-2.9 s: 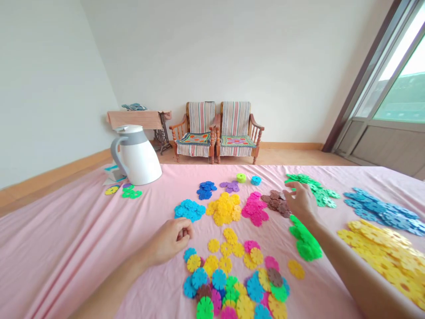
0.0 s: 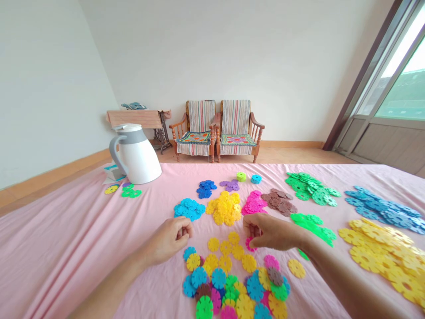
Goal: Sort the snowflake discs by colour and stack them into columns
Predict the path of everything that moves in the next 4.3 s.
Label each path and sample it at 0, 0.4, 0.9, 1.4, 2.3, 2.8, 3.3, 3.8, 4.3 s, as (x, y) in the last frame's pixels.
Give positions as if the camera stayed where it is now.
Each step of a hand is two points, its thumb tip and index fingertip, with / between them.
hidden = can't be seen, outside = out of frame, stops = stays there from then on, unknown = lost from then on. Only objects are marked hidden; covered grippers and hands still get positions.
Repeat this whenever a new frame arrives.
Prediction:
pink snowflake disc: (271, 262) (271, 262) (270, 260) (266, 227) hidden hidden hidden hidden hidden
light blue snowflake disc: (189, 253) (189, 253) (189, 253) (189, 253) (183, 228) (178, 222) (178, 222) hidden hidden
light blue snowflake disc: (199, 276) (199, 276) (199, 276) (199, 276) (199, 276) (199, 276) (199, 267) (181, 216) hidden
yellow snowflake disc: (193, 262) (193, 262) (193, 262) (193, 262) (193, 262) (193, 262) (193, 262) (193, 262) (185, 231)
left hand: (186, 237)/(191, 240) (186, 237)/(191, 241) (185, 238)/(191, 240) (187, 238)/(191, 240) (185, 229)/(184, 226) (195, 289)/(206, 272) (196, 268)/(199, 267) (185, 216)/(186, 214) (187, 233)/(186, 236)
right hand: (255, 242)/(252, 238) (263, 205)/(261, 206) (280, 267)/(270, 257) (268, 224)/(269, 224) (268, 219)/(269, 224) (267, 222)/(268, 229) stops

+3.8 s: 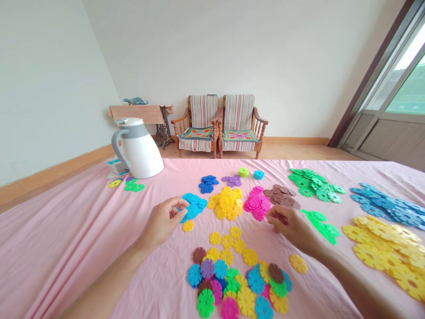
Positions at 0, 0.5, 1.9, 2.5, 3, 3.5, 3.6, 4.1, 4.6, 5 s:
yellow snowflake disc: (236, 232) (236, 232) (236, 232) (239, 212) hidden hidden hidden hidden hidden hidden
brown snowflake disc: (199, 255) (199, 255) (199, 255) (199, 255) (199, 255) (199, 255) (199, 255) (199, 255) (199, 253) (224, 244)
left hand: (188, 210)/(188, 208) (190, 227)/(189, 230) (204, 228)/(205, 233) (204, 228)/(205, 233) (204, 228)/(206, 233) (204, 229)/(206, 234) (204, 229)/(206, 234) (203, 235)/(207, 237) (193, 261)/(201, 252) (222, 242)/(221, 242)
right hand: (270, 218)/(272, 226) (270, 219)/(271, 226) (241, 229)/(236, 228) (244, 217)/(238, 213) (251, 253)/(248, 263) (248, 254)/(241, 264) (247, 242)/(236, 247) (254, 229)/(237, 228) (259, 238)/(253, 243) (237, 245)/(235, 244)

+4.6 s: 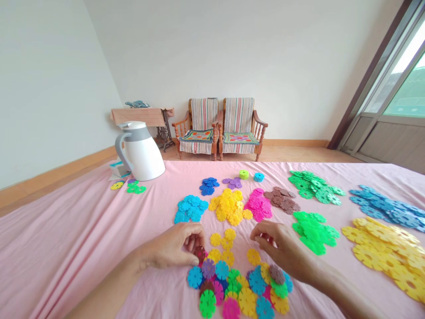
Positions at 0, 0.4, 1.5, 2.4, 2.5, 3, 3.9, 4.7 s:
brown snowflake disc: (200, 253) (224, 244) hidden hidden hidden hidden hidden hidden
yellow snowflake disc: (298, 265) (298, 265) (298, 265) (264, 231) (248, 217) hidden hidden hidden
left hand: (194, 262)/(202, 253) (223, 243)/(222, 243) (212, 229)/(210, 235) stops
right hand: (260, 239)/(254, 244) (238, 245)/(235, 244) (293, 227)/(293, 230) (271, 232)/(269, 234) (254, 219)/(251, 220) (255, 215)/(248, 211) (263, 258)/(256, 252) (240, 224)/(234, 225)

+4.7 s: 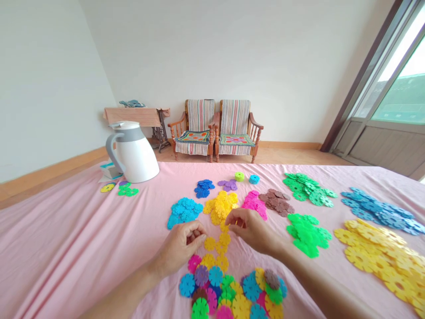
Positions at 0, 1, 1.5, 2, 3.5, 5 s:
yellow snowflake disc: (224, 238) (225, 226) hidden hidden hidden hidden
light blue snowflake disc: (187, 285) (187, 285) (187, 285) (187, 285) (187, 285) (180, 222)
left hand: (207, 235)/(207, 241) (206, 235)/(206, 240) (206, 234)/(205, 240) (205, 235)/(204, 241) (184, 213)/(184, 222) (184, 218)/(179, 219)
right hand: (235, 228)/(228, 229) (233, 229)/(227, 228) (233, 243)/(228, 242) (233, 261)/(221, 259) (254, 226)/(251, 229) (252, 234)/(250, 239)

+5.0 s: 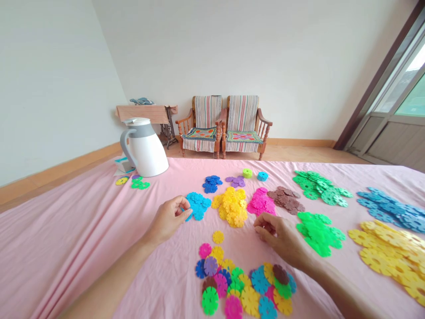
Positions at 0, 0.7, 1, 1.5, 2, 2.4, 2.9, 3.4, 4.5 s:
purple snowflake disc: (211, 265) (211, 265) (210, 258) (224, 190) hidden hidden hidden hidden hidden
brown snowflake disc: (280, 274) (280, 274) (280, 274) (280, 274) (280, 274) (278, 272) (277, 258) hidden hidden
left hand: (193, 211)/(188, 212) (210, 282)/(218, 263) (214, 266)/(211, 267) (223, 191)/(224, 190) (228, 177)/(230, 177) (220, 218)/(221, 221) (213, 220)/(214, 224) (218, 232)/(217, 230) (219, 231)/(221, 237)
right hand: (261, 229)/(259, 234) (261, 230)/(258, 234) (260, 229)/(258, 233) (261, 231)/(257, 232) (261, 231)/(258, 231) (290, 272)/(280, 261) (283, 259)/(285, 254) (285, 215)/(287, 214) (268, 281)/(258, 277)

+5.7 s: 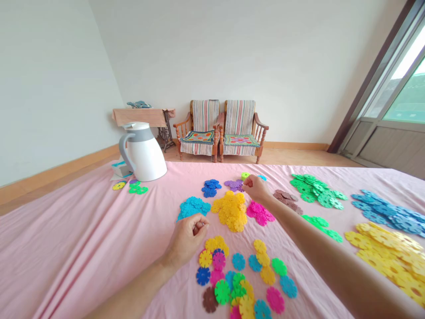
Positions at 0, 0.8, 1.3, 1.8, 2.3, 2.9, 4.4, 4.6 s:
pink snowflake disc: (218, 261) (218, 261) (233, 244) (251, 212) hidden hidden hidden hidden
right hand: (240, 184)/(242, 183) (225, 264)/(215, 258) (235, 244)/(235, 243) (255, 214)/(256, 216) (233, 245)/(227, 252) (230, 281)/(213, 281) (265, 267)/(252, 258) (261, 263)/(254, 258)

